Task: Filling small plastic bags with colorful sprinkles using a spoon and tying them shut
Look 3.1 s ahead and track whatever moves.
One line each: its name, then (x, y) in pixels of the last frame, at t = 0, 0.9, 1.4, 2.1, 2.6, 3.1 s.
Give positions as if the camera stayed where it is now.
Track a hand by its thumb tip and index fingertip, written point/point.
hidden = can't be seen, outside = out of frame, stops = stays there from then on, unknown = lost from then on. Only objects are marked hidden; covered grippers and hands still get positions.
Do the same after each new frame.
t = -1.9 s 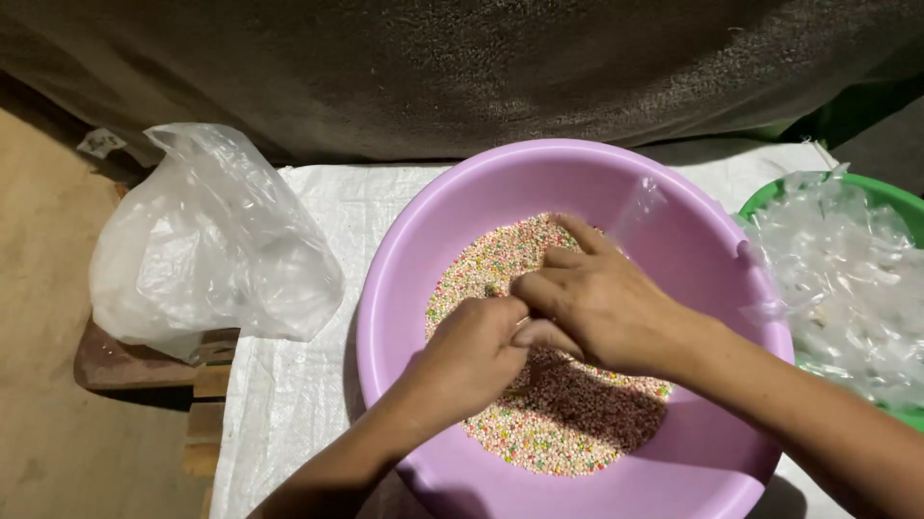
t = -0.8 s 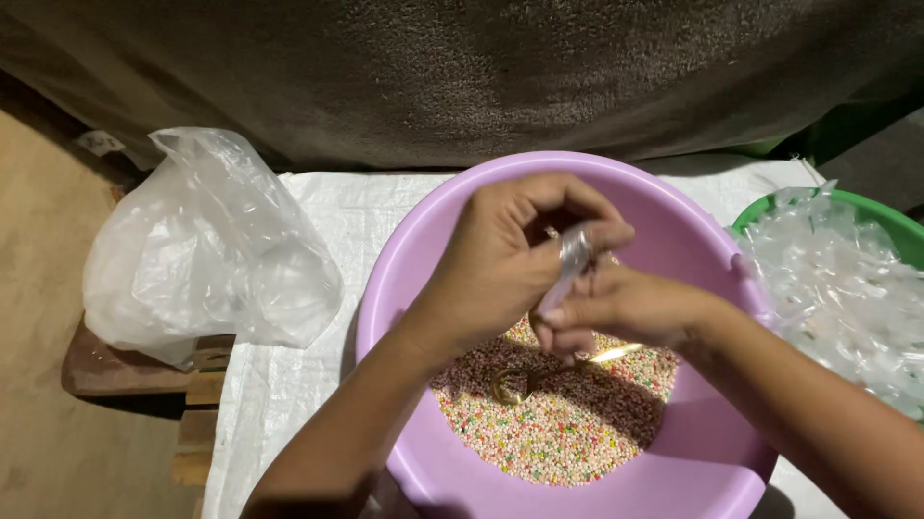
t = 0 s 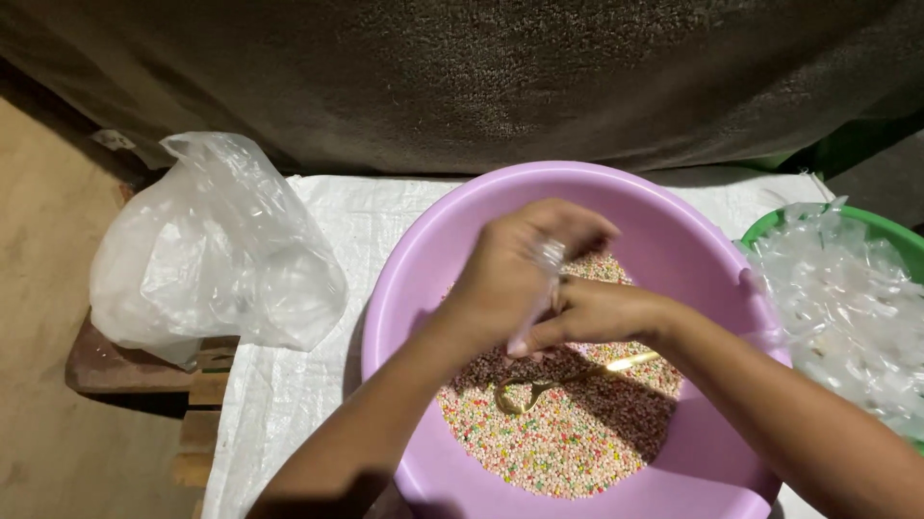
small clear plastic bag: (544, 277) (530, 266) (513, 228) (545, 215) (563, 217) (554, 207)
left hand: (578, 234)/(604, 234) (580, 245)/(543, 246) (508, 164)/(520, 191) (562, 212)/(552, 210) (563, 223)/(557, 220) (568, 211)/(573, 217)
right hand: (523, 348)/(515, 336) (593, 248)/(584, 254) (580, 280)/(581, 297) (530, 274)/(549, 238) (573, 233)/(580, 228) (569, 230)/(577, 213)

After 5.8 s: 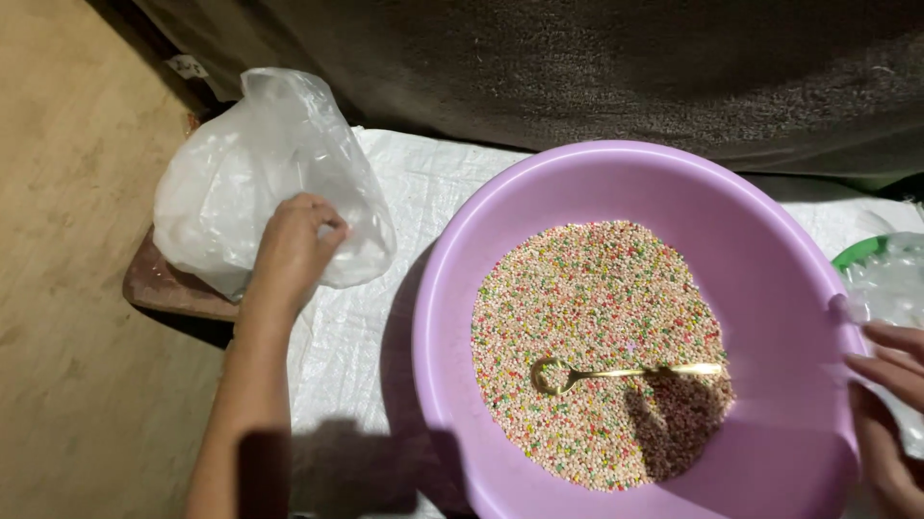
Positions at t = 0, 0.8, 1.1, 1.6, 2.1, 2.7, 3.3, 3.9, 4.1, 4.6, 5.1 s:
gold spoon: (614, 373) (614, 373) (614, 373) (614, 373) (614, 373) (614, 373) (614, 373) (614, 373) (583, 379) (620, 380) (715, 323)
small clear plastic bag: hidden (666, 168) (695, 179) (722, 126) (738, 144) (679, 144) (608, 232) (538, 306) (527, 315) (524, 310) (532, 318)
small clear plastic bag: hidden (457, 230) (458, 224) (263, 132) hidden hidden hidden hidden hidden hidden hidden
left hand: (349, 230)/(345, 229) (635, 183)/(632, 176) (642, 225)/(632, 213) (229, 115)/(239, 107) (341, 179)/(326, 147) (536, 187)/(542, 163) (583, 314)/(585, 302) (573, 269)/(547, 254) (576, 289)/(546, 304) (561, 284)/(553, 276) (565, 295)/(569, 291)
right hand: (858, 401)/(840, 357) (641, 211)/(628, 186) (756, 148)/(745, 152) outside (866, 128)/(866, 143) (808, 167)/(809, 174) (709, 282)/(712, 294) (645, 388)/(613, 347) (632, 389)/(619, 374) (654, 377)/(652, 387) (784, 324)/(738, 321)

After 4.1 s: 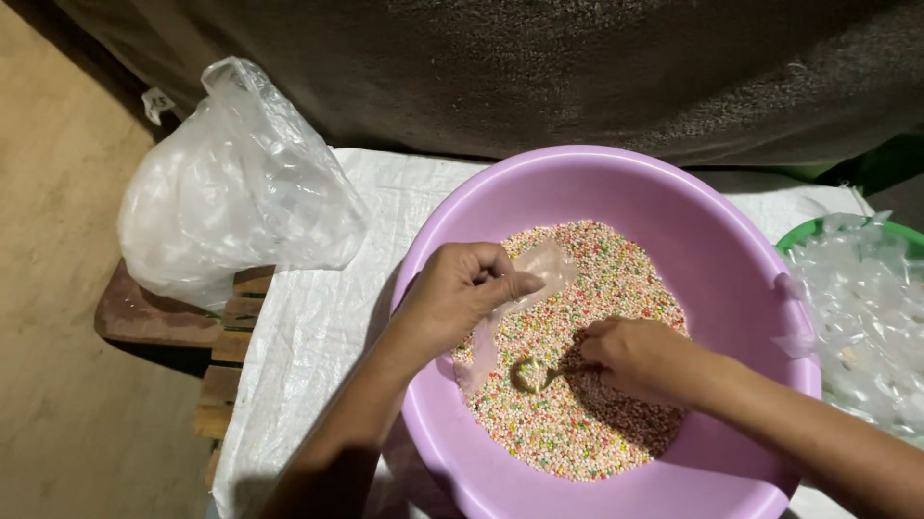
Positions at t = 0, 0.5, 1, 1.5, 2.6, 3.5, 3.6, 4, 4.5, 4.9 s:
gold spoon: (557, 371) (589, 359) (667, 296) (663, 228) (597, 370) stops
small clear plastic bag: (494, 310) (492, 306) (499, 313) (518, 303) (600, 239) (606, 221) (610, 215) (656, 187) (703, 183) (693, 210)
left hand: (537, 282)/(512, 298) (525, 279)/(516, 272) (529, 288)/(532, 284) (537, 292)/(534, 280) (595, 244)/(589, 230) (638, 255)/(632, 178) (645, 245)/(636, 170) (663, 184)/(678, 160) (673, 198)/(698, 147) (721, 276)/(722, 185)
right hand: (607, 377)/(593, 364) (624, 362)/(623, 372) (731, 299)/(692, 301) (728, 230)/(696, 217) (665, 254)/(647, 195) (696, 173)/(705, 172) (691, 171)/(703, 166) (742, 184)/(755, 174) (799, 147)/(797, 151) (760, 182)/(763, 185)

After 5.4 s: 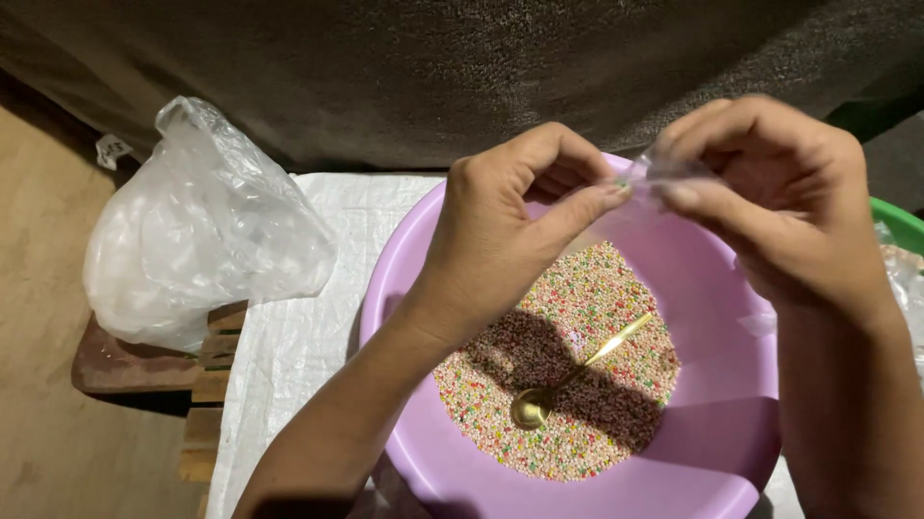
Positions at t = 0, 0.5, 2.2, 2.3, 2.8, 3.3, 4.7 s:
small clear plastic bag: (632, 195) (578, 243) (695, 187) (681, 183) (558, 206) (573, 249) (555, 189)
left hand: (623, 192)/(609, 188) (624, 230)/(645, 211) (590, 322)/(590, 358) (582, 318)/(581, 361) (545, 280)/(561, 298) (563, 285)/(571, 326) (548, 161)/(551, 170)
right hand: (677, 190)/(681, 166) (610, 205)/(608, 199) unknown

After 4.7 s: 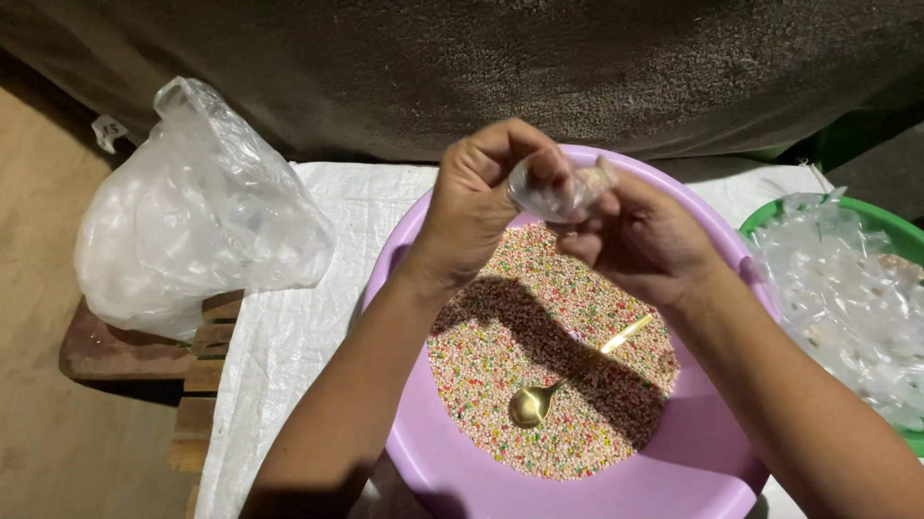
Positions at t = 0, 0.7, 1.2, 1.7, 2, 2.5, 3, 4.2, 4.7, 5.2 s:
small clear plastic bag: (560, 190) (555, 211) (560, 185) (556, 183) (573, 184) (569, 170) (561, 191) hidden hidden hidden
left hand: (557, 162)/(559, 171) (580, 182)/(574, 187) (567, 190)/(552, 184) (569, 173)/(557, 181) (582, 194)/(576, 192) (575, 185)/(580, 173) (561, 178)/(559, 182) (590, 209)/(570, 172) (580, 198)/(567, 178) (296, 189)/(299, 190)
right hand: (602, 160)/(602, 205) (655, 134)/(619, 183) (728, 101)/(711, 160) (558, 212)/(566, 210) (584, 197)/(593, 205) (579, 196)/(576, 182) (584, 200)/(583, 197) unknown

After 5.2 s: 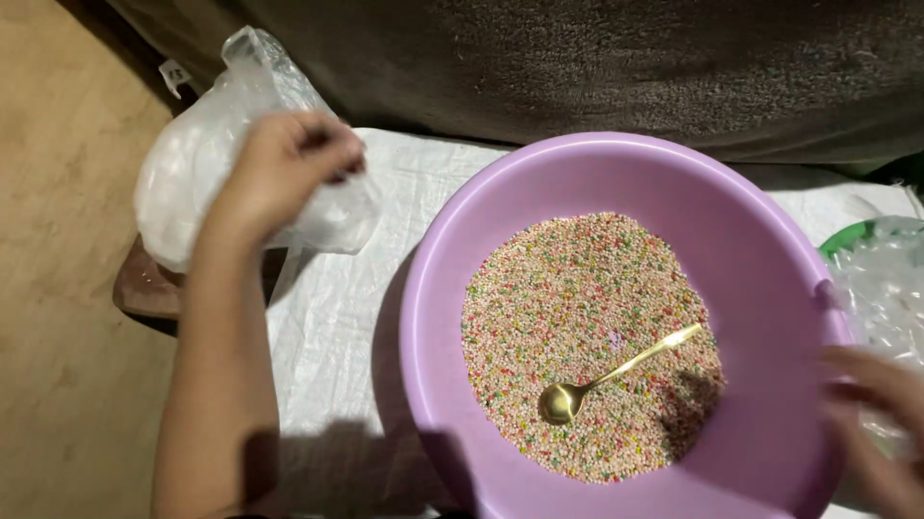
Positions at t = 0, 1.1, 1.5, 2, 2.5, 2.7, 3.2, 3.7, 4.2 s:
gold spoon: (612, 375) (612, 375) (612, 375) (594, 390) (625, 399) (692, 376) (768, 290) (741, 296) (755, 285)
small clear plastic bag: hidden (434, 154) (621, 272) (603, 295) (589, 277) (586, 272) (607, 275) (592, 265) (598, 258)
left hand: (358, 146)/(361, 148) (438, 164)/(431, 161) (623, 291)/(621, 287) (607, 310)/(591, 290) (608, 318)/(596, 308) (605, 318)/(598, 309) (604, 309)/(593, 306) (601, 291)/(597, 291) (598, 282)/(594, 282)
right hand: (786, 413)/(776, 372) (705, 415)/(676, 371) (647, 319)/(641, 264) (648, 368)/(630, 363) (665, 393)/(644, 389) (757, 376)/(724, 373) (893, 299)/(852, 277) (846, 302)/(814, 285) (877, 283)/(831, 268)

